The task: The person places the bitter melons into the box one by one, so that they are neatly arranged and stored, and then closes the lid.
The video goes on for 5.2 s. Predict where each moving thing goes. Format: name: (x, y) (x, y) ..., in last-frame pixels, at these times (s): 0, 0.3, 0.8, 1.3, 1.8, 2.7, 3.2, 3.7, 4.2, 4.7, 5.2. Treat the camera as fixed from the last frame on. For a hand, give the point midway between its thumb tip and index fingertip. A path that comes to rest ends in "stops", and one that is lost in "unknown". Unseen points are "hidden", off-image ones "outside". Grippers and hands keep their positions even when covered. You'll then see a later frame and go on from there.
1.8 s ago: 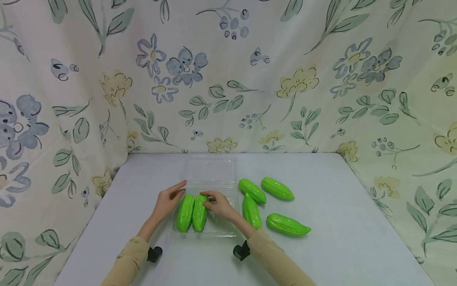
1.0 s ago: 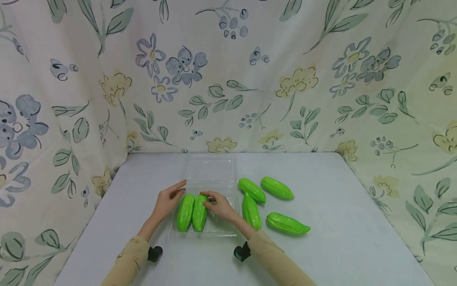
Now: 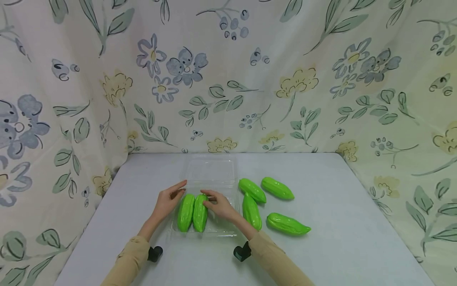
right hand: (200, 197) (202, 197) (205, 194) (210, 191) (220, 187) (242, 187) (254, 194) (264, 207) (268, 218) (270, 225) (271, 224)

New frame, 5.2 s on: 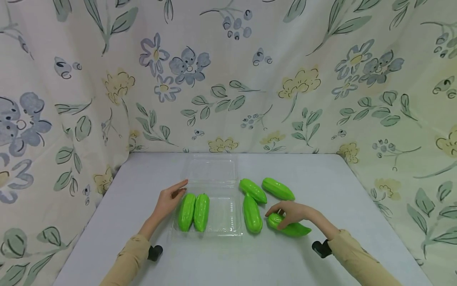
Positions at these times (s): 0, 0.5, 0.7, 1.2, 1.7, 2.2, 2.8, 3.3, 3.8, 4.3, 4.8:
green bitter melon: (288, 226) (288, 225) (288, 225) (288, 226) (287, 225) (286, 219) (282, 213) (280, 208) (274, 203) (266, 203) (256, 206)
right hand: (272, 225) (272, 225) (272, 225) (273, 224) (272, 220) (272, 211) (272, 200) (273, 194) (271, 187) (265, 187) (256, 190)

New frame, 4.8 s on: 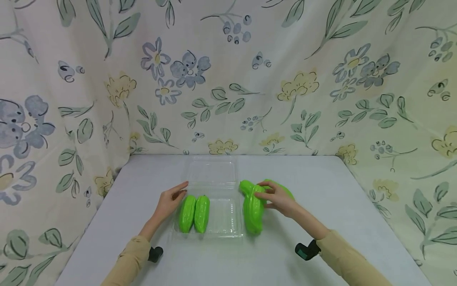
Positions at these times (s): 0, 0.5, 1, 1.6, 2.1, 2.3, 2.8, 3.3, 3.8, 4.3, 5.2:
green bitter melon: (256, 207) (245, 205) (236, 203) (225, 206) (220, 207) (217, 209) (215, 209) (216, 210) stops
right hand: (255, 191) (248, 188) (238, 187) (227, 190) (222, 191) (220, 192) (217, 193) (217, 196) stops

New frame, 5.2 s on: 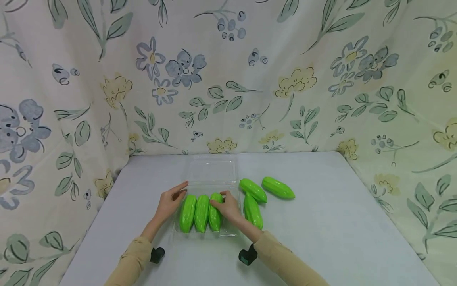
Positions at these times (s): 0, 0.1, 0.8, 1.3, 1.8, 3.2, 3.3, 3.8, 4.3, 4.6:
right hand: (214, 198) (215, 199) (214, 198) (215, 198) (216, 196) (229, 194) (232, 192) (247, 193) (249, 199) (248, 204)

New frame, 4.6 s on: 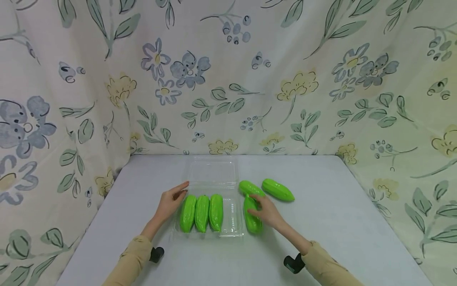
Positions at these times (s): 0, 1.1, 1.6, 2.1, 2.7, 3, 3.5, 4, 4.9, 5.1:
green bitter melon: (253, 215) (254, 215) (254, 215) (253, 215) (254, 215) (255, 213) (257, 209) (260, 203) stops
right hand: (248, 205) (247, 208) (248, 208) (247, 208) (249, 207) (250, 206) (254, 202) (257, 196) (259, 191) (257, 192)

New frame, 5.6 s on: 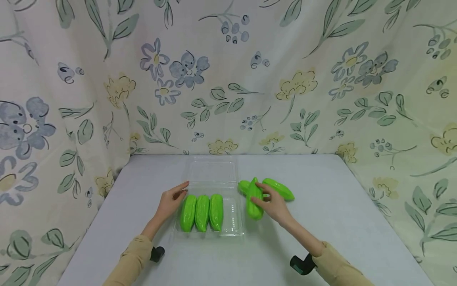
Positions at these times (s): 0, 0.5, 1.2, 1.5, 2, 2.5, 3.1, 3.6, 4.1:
green bitter melon: (254, 200) (251, 199) (243, 194) (239, 192) (234, 194) (231, 200) (228, 205) (228, 210) (231, 211)
right hand: (253, 192) (251, 191) (243, 187) (239, 185) (234, 186) (231, 192) (225, 199) (222, 205) (226, 203)

